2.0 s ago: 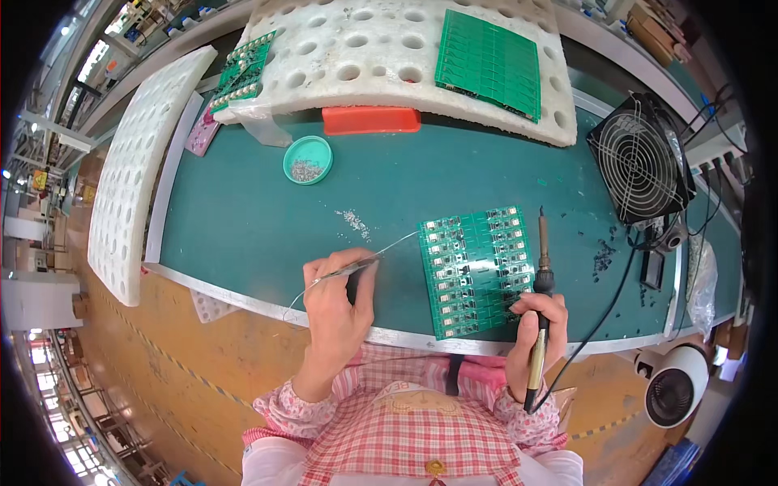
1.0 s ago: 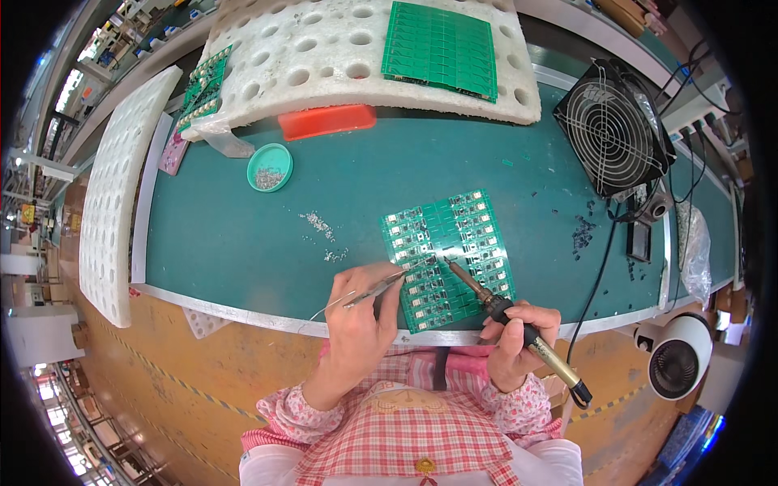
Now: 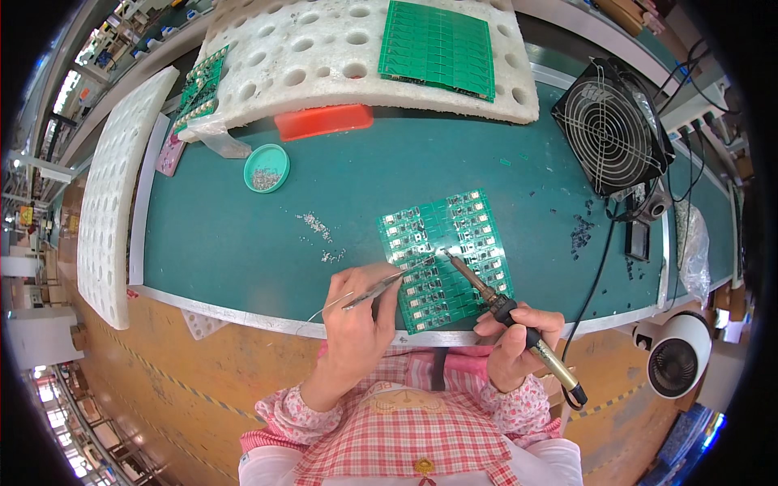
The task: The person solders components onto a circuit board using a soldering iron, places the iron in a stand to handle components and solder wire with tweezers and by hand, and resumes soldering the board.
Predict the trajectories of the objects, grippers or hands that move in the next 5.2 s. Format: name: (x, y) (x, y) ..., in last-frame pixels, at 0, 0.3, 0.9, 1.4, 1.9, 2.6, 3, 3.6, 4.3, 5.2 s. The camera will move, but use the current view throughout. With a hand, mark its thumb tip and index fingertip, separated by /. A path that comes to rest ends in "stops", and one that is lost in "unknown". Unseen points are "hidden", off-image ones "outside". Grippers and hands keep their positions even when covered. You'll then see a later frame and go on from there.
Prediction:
soldering iron: (511, 316) (504, 319) (485, 321) (482, 322) (494, 320) (484, 320) (482, 322) (501, 316) (507, 314) (510, 312)
metal tweezers: (374, 290) (375, 290) (378, 290) (380, 288) (381, 285) (379, 285) (380, 284) (380, 282) (306, 283) (307, 277)
solder wire: (370, 285) (370, 285) (371, 286) (371, 284) (371, 283) (371, 284) (369, 284) (368, 284) (325, 269) (319, 268)
right hand: (507, 335)/(520, 312) (493, 323)/(502, 308) (459, 314)/(471, 305) (447, 325)/(462, 311) (463, 320)/(476, 310) (454, 319)/(464, 307) (451, 324)/(462, 310) (478, 315)/(485, 307) (496, 318)/(503, 305) (509, 318)/(514, 305)

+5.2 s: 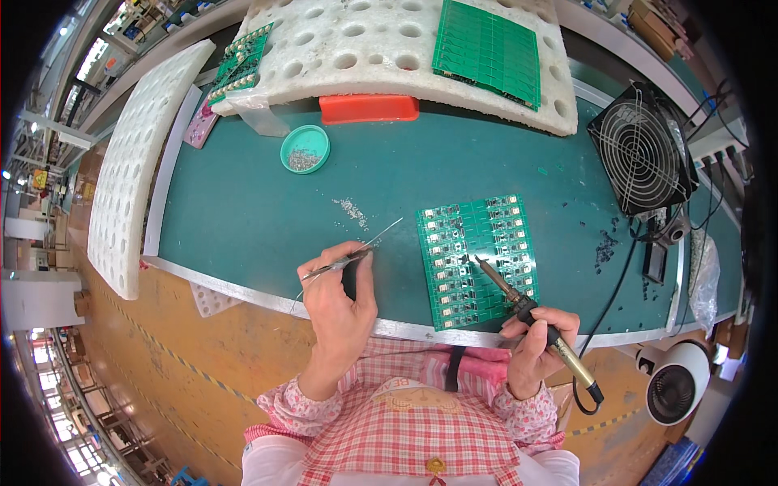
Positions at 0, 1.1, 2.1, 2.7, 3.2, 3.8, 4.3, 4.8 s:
soldering iron: (535, 318) (534, 320) (534, 324) (537, 325) (539, 333) (519, 331) (514, 335) (512, 336)
metal tweezers: (337, 264) (335, 264) (389, 289) (400, 294) (401, 293) stops
solder wire: (350, 256) (349, 255) (393, 286) (400, 289) stops
left hand: (362, 262)/(361, 257) (362, 260)/(361, 258) (416, 291)/(418, 281) (423, 290)/(426, 280) stops
right hand: (534, 324)/(539, 312) (534, 326)/(538, 313) (530, 327)/(535, 314) (532, 329)/(538, 317) (542, 349)/(547, 328) (501, 327)/(506, 321) (488, 328)/(500, 322) (484, 332)/(497, 327)

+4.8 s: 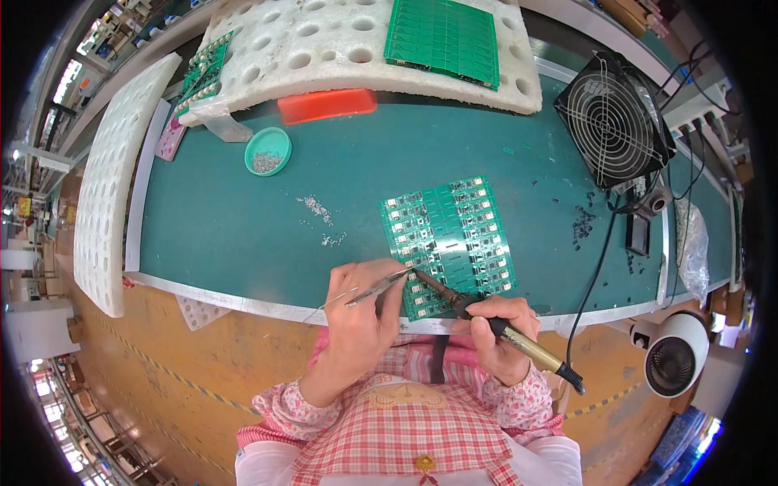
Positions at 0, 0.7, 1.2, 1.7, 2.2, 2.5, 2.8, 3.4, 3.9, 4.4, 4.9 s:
soldering iron: (490, 321) (489, 297) (477, 274) (479, 279) (481, 283) (509, 304) (509, 305) (514, 317) stops
metal tweezers: (378, 287) (356, 287) (305, 257) (310, 254) (308, 257) (356, 281) (375, 284) (378, 282) (337, 280) stops
solder wire: (373, 281) (359, 283) (317, 248) (320, 246) (321, 249) (361, 278) (374, 279) (376, 277) (346, 272) stops
left hand: (397, 280)/(399, 270) (380, 281)/(377, 270) (330, 255)/(328, 251) (333, 248)/(331, 243) (333, 254)/(331, 249) (379, 274)/(378, 265) (395, 281)/(395, 271) (394, 278)/(396, 270) (362, 275)/(361, 265) stops
right hand: (461, 319)/(473, 312) (462, 309)/(479, 283) (453, 296)/(461, 262) (452, 300)/(462, 268) (456, 300)/(466, 273) (480, 306)/(496, 292) (488, 307)/(500, 294) (505, 326)/(513, 306) stops

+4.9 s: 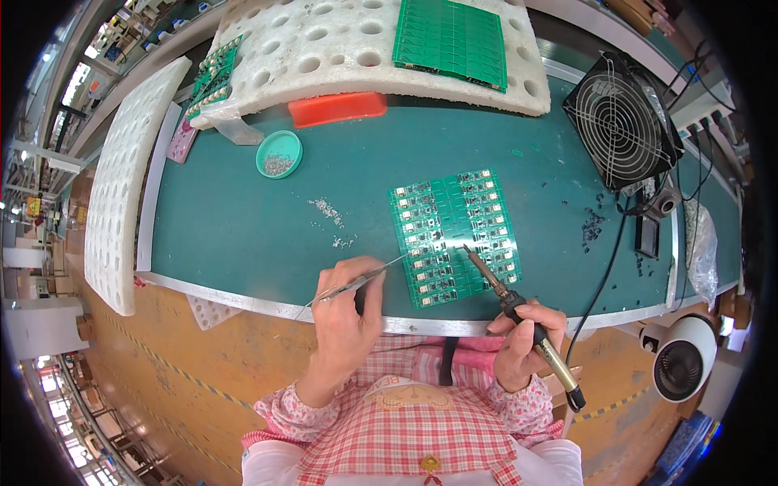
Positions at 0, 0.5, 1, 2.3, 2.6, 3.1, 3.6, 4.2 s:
soldering iron: (521, 317) (523, 319) (524, 320) (522, 324) (515, 324) (495, 321) (501, 322) (492, 329)
metal tweezers: (351, 284) (382, 284) hidden (393, 283) stops
solder wire: (359, 277) (384, 279) hidden (388, 278) stops
left hand: (374, 277)/(376, 267) (404, 280)/(404, 272) unknown
right hand: (519, 326)/(523, 308) (519, 327)/(523, 308) (520, 332)/(526, 311) (520, 336)/(524, 316) (509, 330)/(510, 316) (469, 321)/(477, 312) (474, 324)/(484, 315) (463, 326)/(473, 317)

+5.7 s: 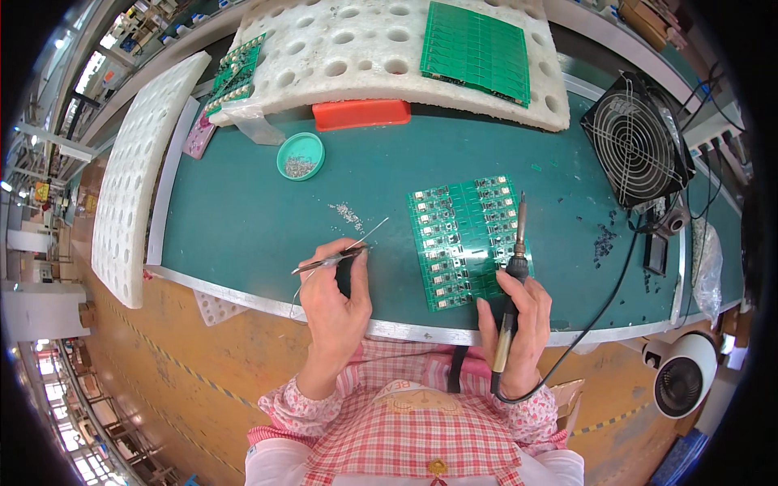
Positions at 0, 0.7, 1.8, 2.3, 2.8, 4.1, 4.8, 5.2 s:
soldering iron: (514, 286) (514, 294) (530, 326) (531, 329) (530, 344) (508, 340) (526, 335) (529, 333)
metal tweezers: (331, 259) (337, 258) (398, 300) (404, 299) (404, 300) (407, 301) (376, 291) (359, 285)
solder wire: (340, 253) (347, 252) (400, 294) (404, 293) (405, 293) (405, 294) (383, 283) (370, 277)
left hand: (359, 259)/(358, 256) (361, 256)/(361, 251) (419, 294)/(421, 284) (422, 294)/(424, 284) stops
right hand: (482, 304)/(500, 277) (482, 307)/(500, 282) (516, 327)/(525, 317) (516, 327)/(522, 317) (534, 363)/(530, 343) (488, 335)/(492, 328) (514, 334)/(516, 326) (522, 335)/(520, 324)

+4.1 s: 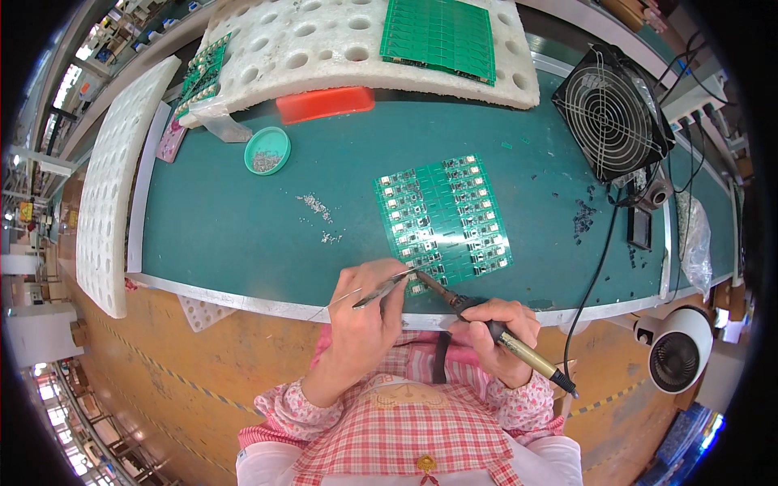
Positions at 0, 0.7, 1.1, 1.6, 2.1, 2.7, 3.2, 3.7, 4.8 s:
soldering iron: (489, 323) (508, 317) (510, 315) (509, 315) (509, 314) (509, 315) (510, 318) (508, 325) (516, 330)
metal tweezers: (382, 289) (350, 281) (331, 276) (305, 255) (305, 253) (302, 253) (335, 283) (378, 297) (383, 297)
solder wire: (379, 282) (355, 272) (342, 267) (314, 248) (315, 247) (312, 247) (350, 277) (378, 292) (382, 290)
right hand: (467, 319)/(471, 312) (495, 316)/(496, 308) (503, 317)/(501, 306) (505, 321)/(505, 305) (506, 322)/(507, 305) (506, 321)/(508, 305) (504, 320)/(502, 309) (500, 323)/(499, 315) (514, 336)/(512, 322)

